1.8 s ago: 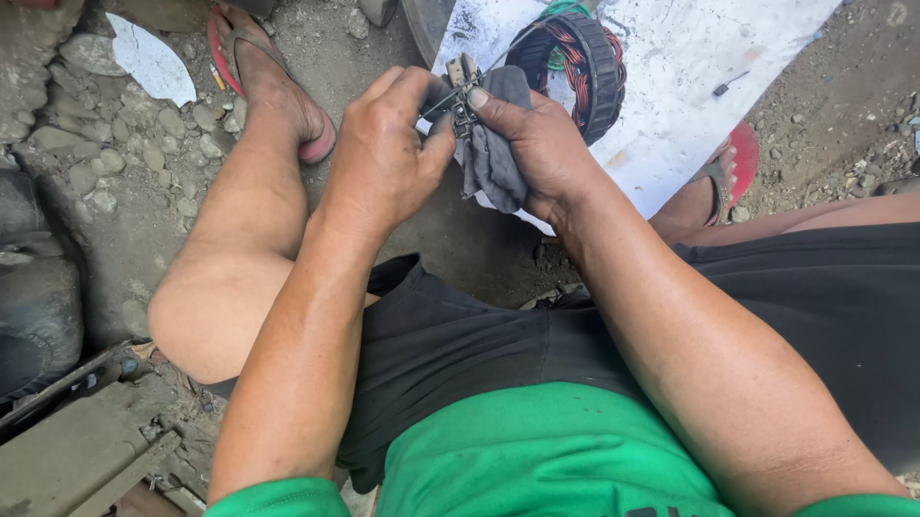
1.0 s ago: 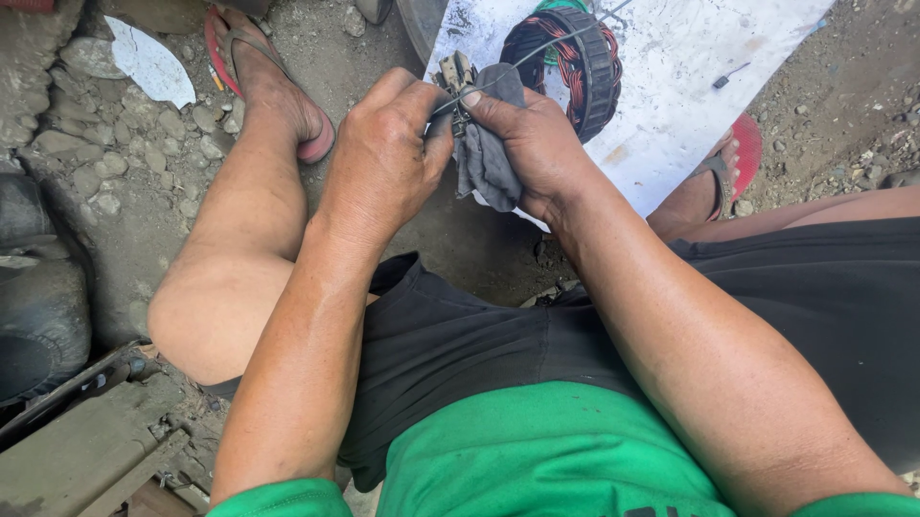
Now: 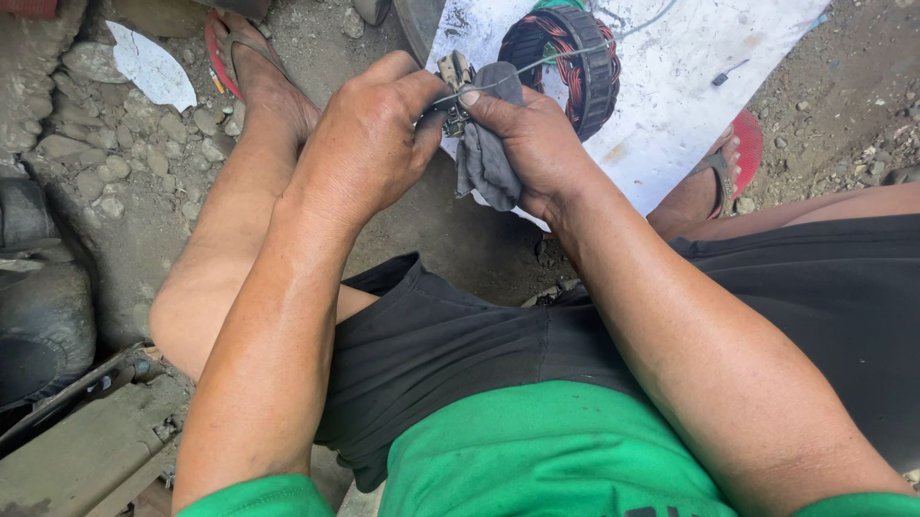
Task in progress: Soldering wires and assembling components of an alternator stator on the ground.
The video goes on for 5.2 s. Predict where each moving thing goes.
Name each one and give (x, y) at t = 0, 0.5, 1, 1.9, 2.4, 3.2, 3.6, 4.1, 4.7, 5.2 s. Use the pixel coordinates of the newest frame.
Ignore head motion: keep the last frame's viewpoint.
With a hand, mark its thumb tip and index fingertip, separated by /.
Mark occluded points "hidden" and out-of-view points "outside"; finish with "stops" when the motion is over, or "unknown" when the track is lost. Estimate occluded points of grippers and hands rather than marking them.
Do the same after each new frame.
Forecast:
black alternator regulator and brush holder assembly: (456, 92) (456, 90) (455, 91) (458, 85) (455, 95) (463, 84) (464, 83) (464, 84) (464, 101) (461, 110)
gray rag: (487, 152) (487, 151) (487, 153) (488, 154) (489, 154) (490, 153) (490, 154) (497, 153) (507, 155) (505, 155)
long bent solder wire: (561, 55) (553, 45) (543, 45) (575, 81) (529, 39) (596, 77) (569, 39) (564, 35) (485, 40) (496, 49)
left hand: (440, 120)/(437, 105) (446, 109)/(440, 102) (445, 113)/(435, 101) (445, 120)/(430, 117) (439, 118)/(432, 111) (444, 125)/(431, 107) (454, 128)/(439, 101) (458, 124)/(447, 98) (439, 115)/(439, 126) (438, 131)/(448, 116)

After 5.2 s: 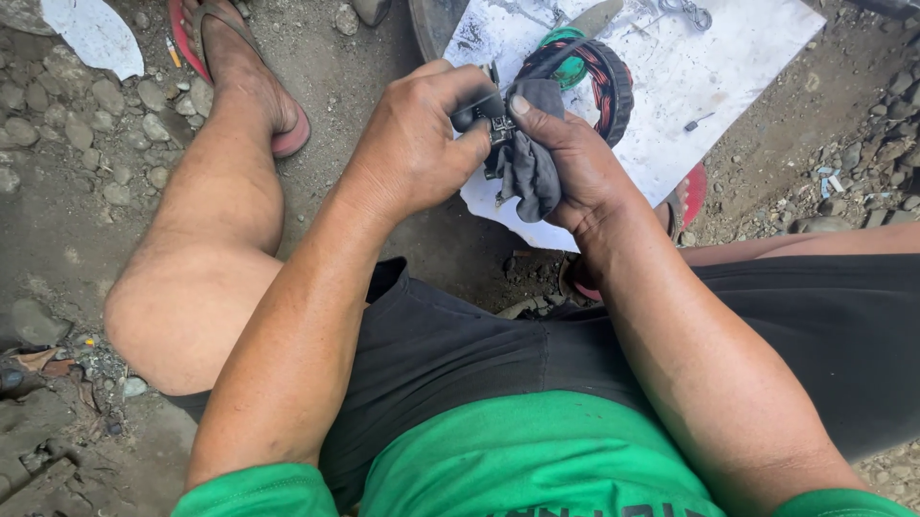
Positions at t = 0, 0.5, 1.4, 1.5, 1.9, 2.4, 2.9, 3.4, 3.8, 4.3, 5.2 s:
black alternator regulator and brush holder assembly: (494, 115) (491, 116) (492, 113) (492, 114) (492, 114) (493, 113) (515, 121) (501, 118) (498, 113) (490, 118) (487, 120)
long bent solder wire: (553, 60) (614, 67) (633, 86) (633, 88) (634, 91) (636, 88) (639, 94) (631, 92) (643, 77) (633, 86) (587, 68)
left hand: (481, 131)/(494, 117) (477, 137)/(490, 119) (491, 146)/(497, 119) (487, 146)/(497, 116) (487, 147)/(496, 115) (488, 146)/(496, 116) (489, 138)/(501, 113) (484, 137)/(486, 117) (488, 138)/(493, 117) (487, 146)/(492, 124) (478, 148)/(482, 123)
right hand: (511, 102)/(500, 113) (508, 107)/(499, 117) (509, 110)/(504, 112) (510, 110)/(503, 113) (510, 100)/(499, 104) (514, 102)/(507, 107) (533, 109)/(520, 106) (522, 111)/(507, 107) (516, 106)/(511, 105) (514, 116)/(510, 119) (507, 118)/(501, 113)

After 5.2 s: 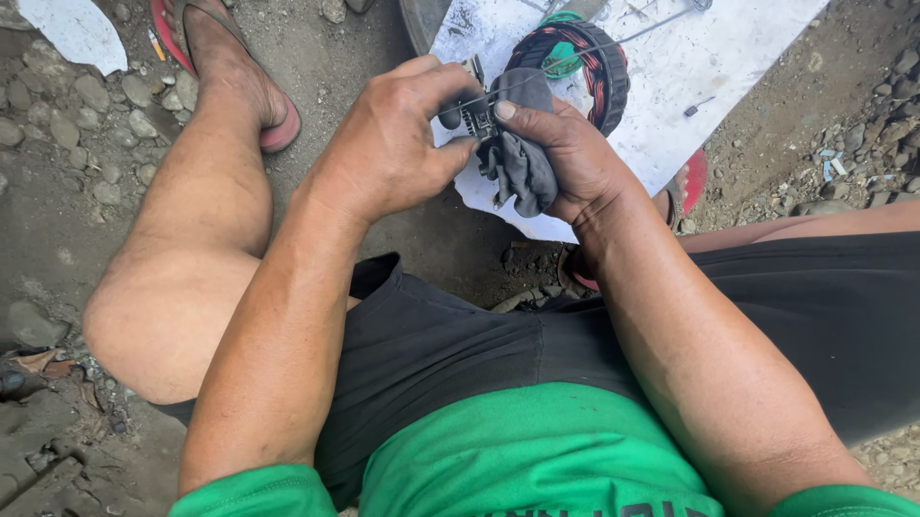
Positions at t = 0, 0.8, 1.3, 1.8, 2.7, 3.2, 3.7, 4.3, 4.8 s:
black alternator regulator and brush holder assembly: (479, 111) (469, 97) (470, 95) (476, 103) (477, 101) (483, 98) (484, 95) (484, 87) (492, 90)
gray rag: (523, 158) (505, 163) (501, 163) (508, 158) (512, 157) (517, 156) (517, 157) (513, 155) (520, 152)
long bent solder wire: (582, 55) (543, 53) (540, 51) (541, 42) (469, 57) (595, 64) (600, 72) (566, 45) (584, 30)
left hand: (470, 141)/(473, 114) (467, 125)/(456, 113) (469, 129)/(444, 106) (467, 120)/(477, 98) (462, 110)/(467, 102) (470, 115)/(457, 108) (478, 118)/(458, 100) (471, 112)/(455, 101) (489, 107)/(467, 91)
right hand: (500, 108)/(494, 103) (481, 121)/(483, 116) (478, 121)/(482, 118) (489, 113)/(488, 108) (492, 111)/(495, 113) (496, 110)/(495, 110) (498, 108)/(494, 108) (494, 107)/(501, 112) (500, 107)/(505, 117)

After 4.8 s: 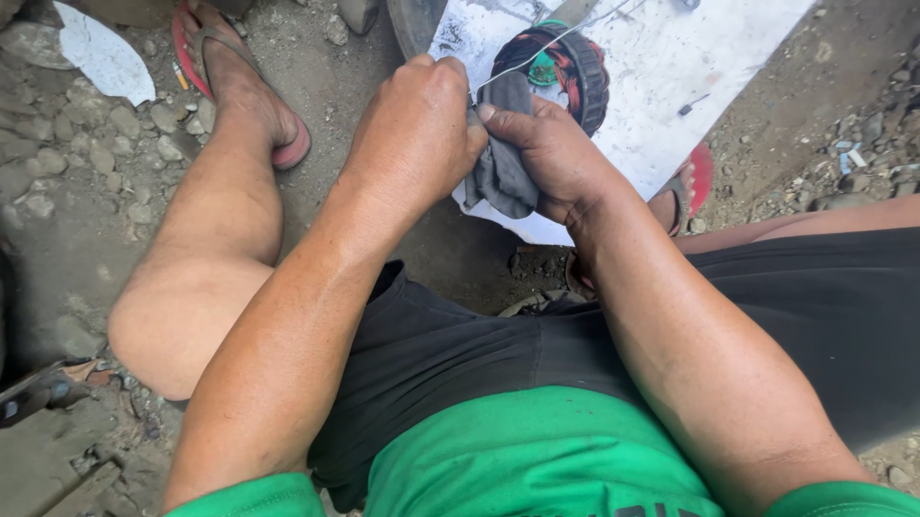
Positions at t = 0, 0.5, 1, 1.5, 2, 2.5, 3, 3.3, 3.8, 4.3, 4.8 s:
gray rag: (503, 158) (504, 156) (495, 160) (489, 167) (486, 167) (489, 166) (491, 166) (494, 163) (505, 157) (513, 146) (515, 152)
long bent solder wire: (558, 39) (562, 34) (576, 39) (573, 49) (568, 43) (572, 38) (572, 45) (551, 42) (492, 81) (437, 71) (314, 71)
left hand: (471, 117)/(450, 102) (481, 114)/(457, 95) (463, 120)/(444, 105) (462, 129)/(444, 112) (468, 130)/(441, 109) (464, 126)/(442, 107) (468, 130)/(443, 109) (461, 129)/(447, 100) (462, 144)/(467, 86) (469, 130)/(458, 73) (390, 87)/(403, 82)
right hand: (481, 116)/(486, 125) (485, 109)/(493, 115) (478, 115)/(484, 120) (472, 122)/(484, 132) (465, 129)/(478, 130) (474, 120)/(479, 127) (475, 122)/(484, 130) (480, 116)/(487, 125) (489, 108)/(496, 118) (492, 97)/(486, 112) (499, 103)/(489, 124)

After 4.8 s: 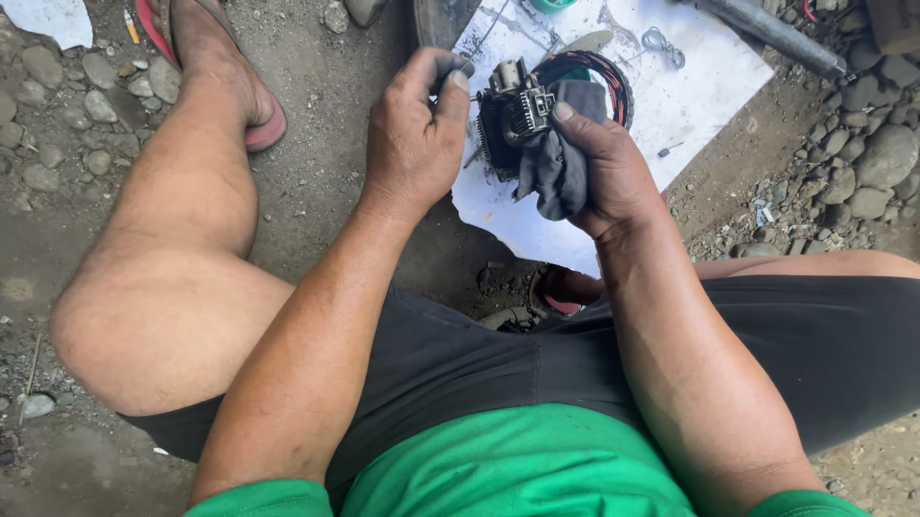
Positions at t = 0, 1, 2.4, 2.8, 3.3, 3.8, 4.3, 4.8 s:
black alternator regulator and brush holder assembly: (515, 118) (535, 100) (533, 95) (537, 92) (523, 88) (517, 87) (523, 84) (524, 83)
gray rag: (558, 161) (568, 156) (556, 154) (560, 151) (541, 149) stops
long bent solder wire: (489, 32) (531, 54) (547, 45) stops
left hand: (456, 76)/(464, 75) (438, 100)/(458, 85) outside outside outside outside outside outside
right hand: (555, 112)/(532, 131) (558, 105)/(554, 120) (554, 112)/(558, 123) (558, 109)/(564, 123) (539, 106)/(540, 117) (535, 105)/(534, 110) (539, 101)/(542, 115) (538, 102)/(544, 116)

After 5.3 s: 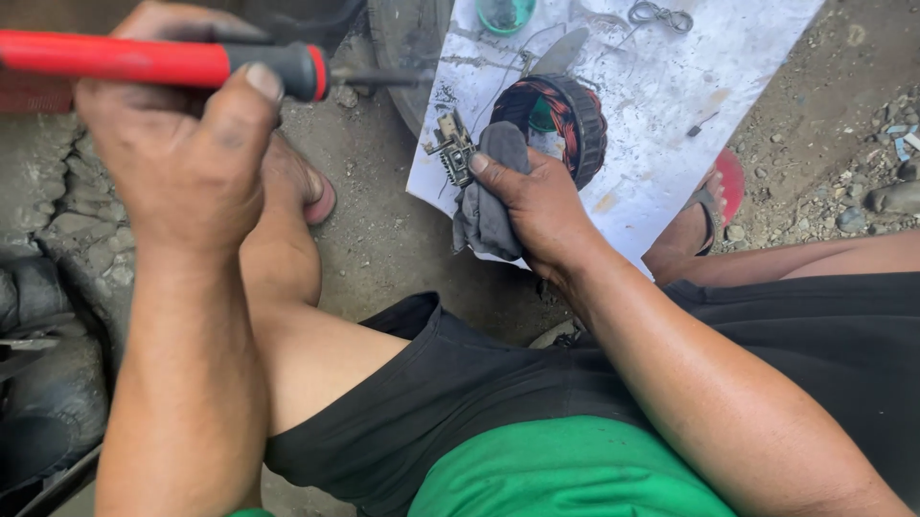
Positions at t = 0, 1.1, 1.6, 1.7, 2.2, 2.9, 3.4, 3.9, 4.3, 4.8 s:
black alternator regulator and brush holder assembly: (454, 151) (450, 151) (449, 150) (449, 149) (449, 148) (451, 149) (471, 161) (500, 167) (515, 166) (510, 169)
gray rag: (489, 204) (485, 202) (484, 202) (484, 201) (485, 201) (486, 201) (518, 205) (558, 211) (572, 205) (568, 209)
red-handled soldering iron: (223, 66) (277, 147) (276, 142) (276, 142) (262, 116) (260, 120) (381, 13) (415, 27) (370, 38) (304, 47)
left hand: (260, 70)/(249, 39) (313, 151)/(300, 130) (316, 139)/(299, 130) (314, 140)/(300, 127) (286, 121)/(284, 109) (284, 126)/(285, 107) (399, 2)/(379, 28) (409, 29)/(416, 34) (353, 42)/(366, 49) (283, 50)/(297, 50)
right hand: (472, 161)/(481, 172) (465, 163)/(472, 171) (469, 161)/(472, 166) (469, 160)/(472, 168) (469, 160)/(474, 168) (471, 161)/(478, 168) (498, 163)/(502, 173) (550, 167)/(537, 168) (567, 164)/(550, 161) (563, 165)/(547, 164)

